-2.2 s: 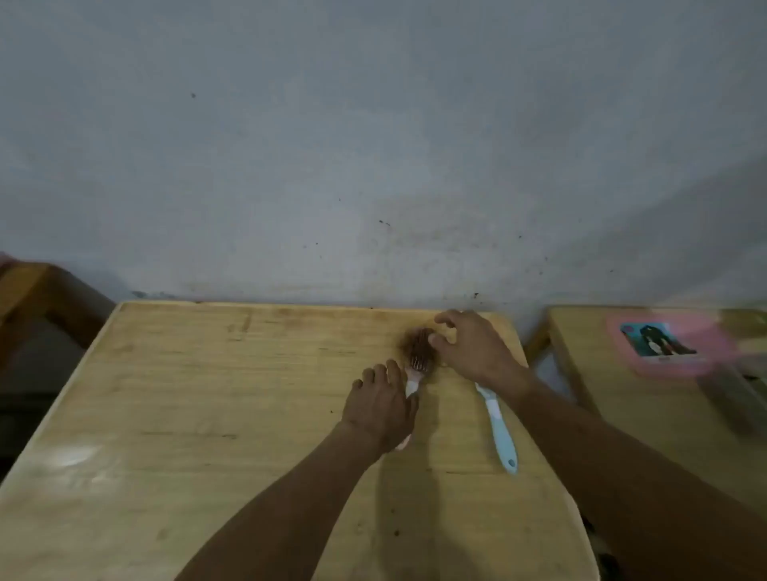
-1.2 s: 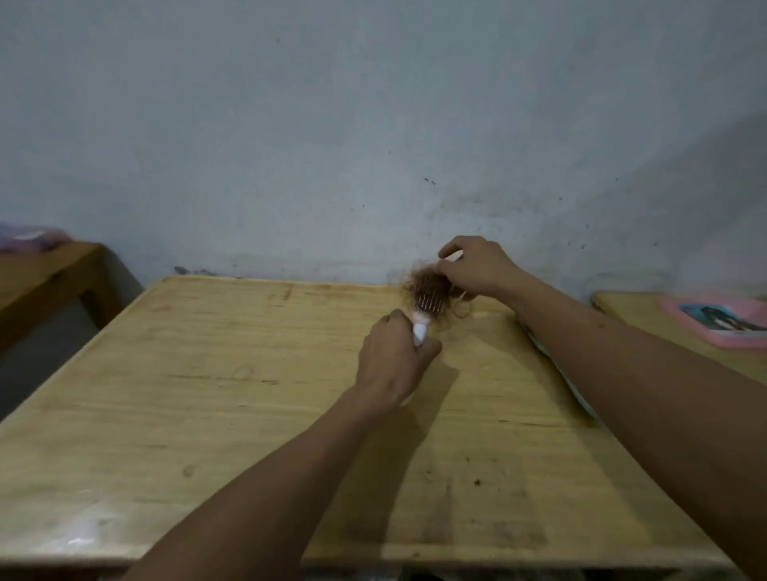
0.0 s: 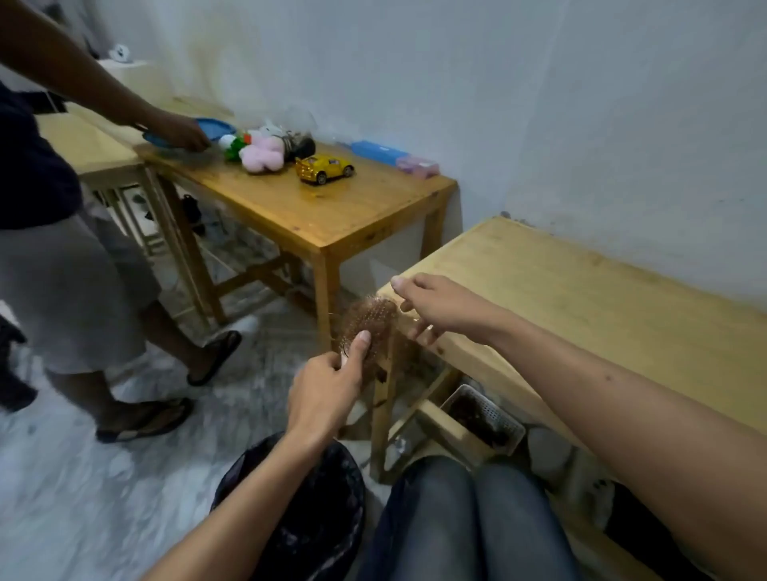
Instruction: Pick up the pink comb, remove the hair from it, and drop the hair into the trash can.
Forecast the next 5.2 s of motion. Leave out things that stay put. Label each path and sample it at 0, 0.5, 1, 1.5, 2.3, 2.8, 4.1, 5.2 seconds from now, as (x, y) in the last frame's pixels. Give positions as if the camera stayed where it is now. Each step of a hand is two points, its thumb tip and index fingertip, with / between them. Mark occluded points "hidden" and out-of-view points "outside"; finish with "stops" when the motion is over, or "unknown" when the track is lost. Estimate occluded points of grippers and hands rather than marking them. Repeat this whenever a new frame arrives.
pink comb: (352, 349) (263, 398) (179, 492) (164, 546) (144, 536) (179, 524) (170, 519) (199, 501)
clump of brown hair: (369, 323) (277, 371) (180, 447) (155, 499) (128, 489) (190, 478) (203, 463) (262, 495)
left hand: (366, 328)/(346, 385) (276, 373)/(264, 431) (195, 463)/(197, 502) (183, 525)/(173, 554) (154, 535)/(166, 552) (184, 533)/(177, 560) (170, 535)/(178, 544) (200, 519)/(200, 519)
right hand: (394, 276)/(396, 295) (303, 395)/(313, 374) (288, 415)/(293, 419) (272, 452)/(270, 422) (282, 440)/(287, 445) (227, 462)/(234, 468) (280, 447)/(281, 455) (243, 434)/(243, 424)

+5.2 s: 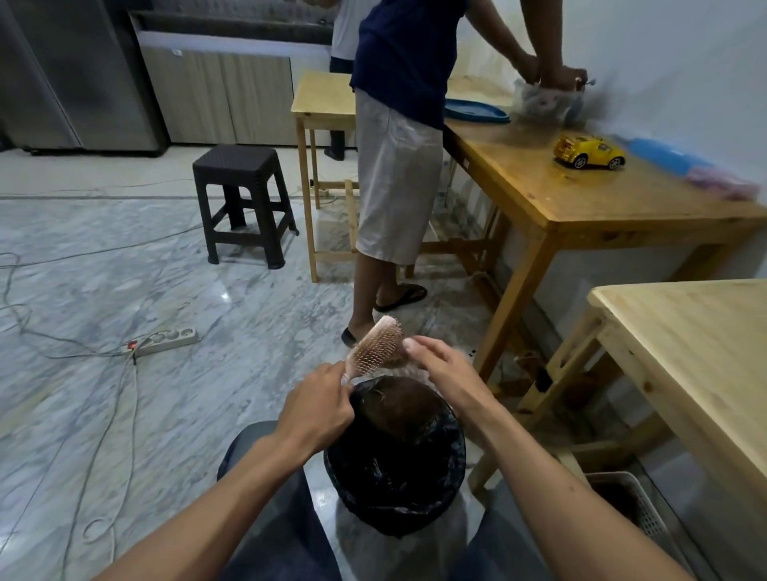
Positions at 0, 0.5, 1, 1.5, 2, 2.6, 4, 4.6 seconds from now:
pink comb: (354, 369) (331, 361) (361, 361) (337, 348) (348, 348) (363, 353) (350, 352) (348, 347)
clump of brown hair: (398, 395) (396, 412) (389, 413) (381, 420) (393, 449) stops
left hand: (348, 381)/(348, 382) (325, 377)/(325, 374) (351, 376)/(354, 366) (333, 362)/(332, 358) (343, 362)/(343, 352) (366, 360)/(357, 345) (347, 373)/(332, 369) (350, 361)/(335, 362)
right hand: (407, 340)/(407, 337) (421, 373)/(423, 378) (390, 357)/(397, 343) (419, 382)/(415, 385) (416, 358)/(416, 361) (396, 367)/(395, 372) (405, 337)/(404, 336) (413, 356)/(416, 348)

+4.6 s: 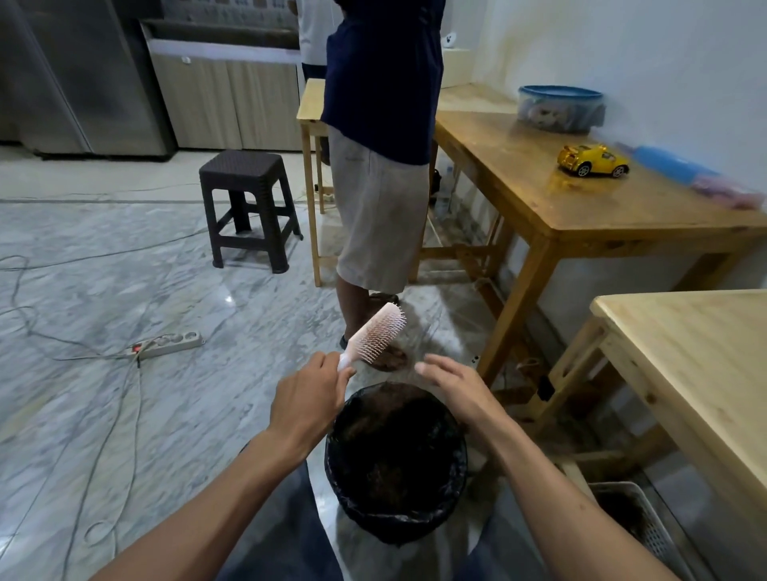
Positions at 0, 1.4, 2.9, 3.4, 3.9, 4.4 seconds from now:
pink comb: (350, 355) (344, 353) (370, 358) (346, 350) (375, 353) (355, 358)
left hand: (352, 369)/(336, 369) (339, 376)/(322, 376) (350, 381)/(360, 365) (340, 374)/(337, 357) (358, 365)/(359, 366) (338, 366)/(332, 379)
right hand: (415, 364)/(418, 355) (419, 355)/(415, 368) (386, 355)/(388, 373) (412, 377)/(423, 369) (394, 342)/(397, 361) (402, 354)/(415, 345)

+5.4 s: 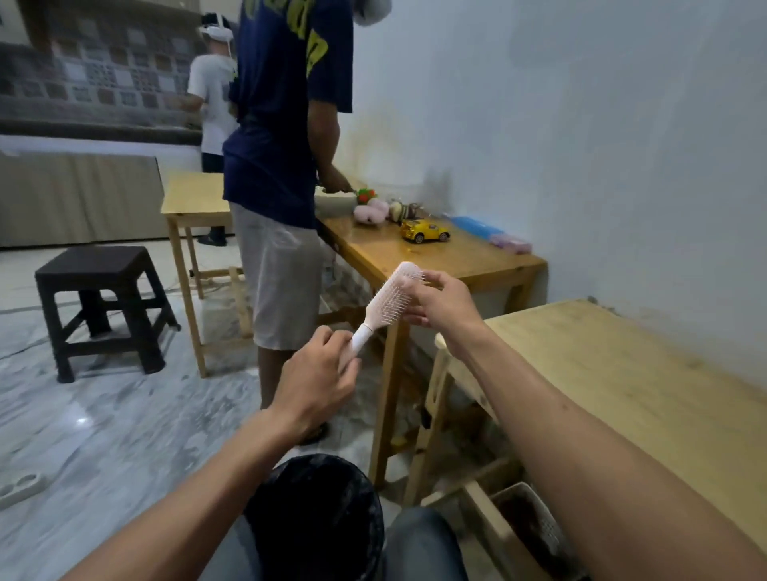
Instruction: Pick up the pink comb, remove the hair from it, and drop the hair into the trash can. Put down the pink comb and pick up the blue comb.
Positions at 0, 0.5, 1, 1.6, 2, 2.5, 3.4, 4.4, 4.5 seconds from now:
pink comb: (367, 328) (537, 333) (687, 375) (705, 377) (715, 377) stops
light blue comb: hidden hidden outside outside outside outside outside (378, 382) (356, 400)
clump of brown hair: hidden hidden outside outside outside outside outside (414, 370) (393, 387)
left hand: (358, 354)/(354, 338) (533, 354)/(524, 340) (681, 390)/(665, 383) (704, 381)/(685, 379) outside/(757, 365) outside outside (401, 379)/(355, 417) (377, 400)/(335, 428)
right hand: (400, 279)/(411, 275) (582, 289)/(594, 288) (720, 354)/(728, 366) (737, 356)/(740, 380) outside outside outside (435, 342)/(440, 344) (413, 362)/(403, 354)

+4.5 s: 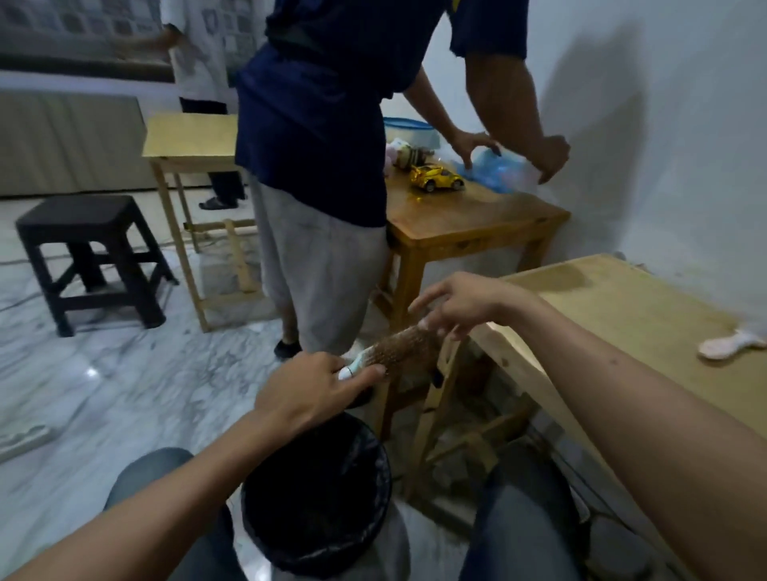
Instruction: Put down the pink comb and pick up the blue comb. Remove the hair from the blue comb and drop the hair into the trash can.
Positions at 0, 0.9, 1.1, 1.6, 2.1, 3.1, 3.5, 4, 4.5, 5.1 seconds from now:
light blue comb: (360, 362) (252, 446) (245, 449) (245, 442) (215, 434) (239, 424) (226, 415) (251, 413) stops
clump of brown hair: (400, 349) (288, 431) (281, 433) (274, 426) (274, 406) (276, 412) (285, 412) (289, 426) (302, 427) (321, 436)
left hand: (385, 364)/(339, 393) (263, 446)/(203, 475) (257, 447)/(197, 477) (264, 434)/(209, 478) (239, 413)/(193, 468) (257, 414)/(210, 461) (246, 401)/(202, 454) (272, 406)/(227, 453) (273, 406)/(226, 451) (255, 418)/(230, 445)
right hand: (423, 322)/(412, 313) (321, 396)/(320, 403) (321, 391)/(320, 398) (286, 422)/(295, 426) (354, 413)/(362, 417) (299, 400)/(309, 392) (324, 421)/(331, 428) (302, 410)/(306, 415) (316, 409)/(322, 396) (341, 415)/(342, 416)

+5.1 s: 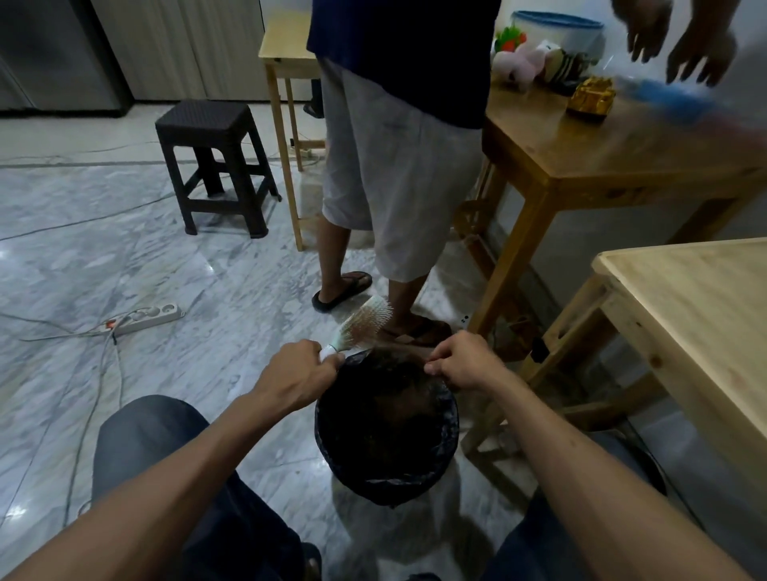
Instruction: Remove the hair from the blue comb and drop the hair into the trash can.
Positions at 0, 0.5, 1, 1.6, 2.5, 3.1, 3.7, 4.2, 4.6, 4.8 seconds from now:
light blue comb: (336, 345) (348, 346) (345, 340) (325, 332) (355, 345) (344, 339) (366, 339) (348, 334) (352, 352) (351, 349)
clump of brown hair: (401, 383) (395, 382) (385, 385) (393, 397) (377, 421) stops
left hand: (340, 350)/(314, 372) (349, 353)/(323, 370) (347, 352)/(322, 368) (326, 342)/(304, 357) (356, 354)/(331, 361) (346, 351)/(322, 359) (348, 358)/(343, 354) (341, 344)/(328, 345) (356, 354)/(327, 362) (353, 356)/(328, 354)
right hand: (425, 367)/(426, 368) (389, 360)/(395, 366) (387, 349)/(389, 332) (406, 370)/(401, 350) (382, 331)/(389, 329) (403, 355)/(410, 333) (383, 350)/(384, 358) (396, 322)/(408, 319) (407, 333)/(416, 351) (410, 336)/(421, 358)

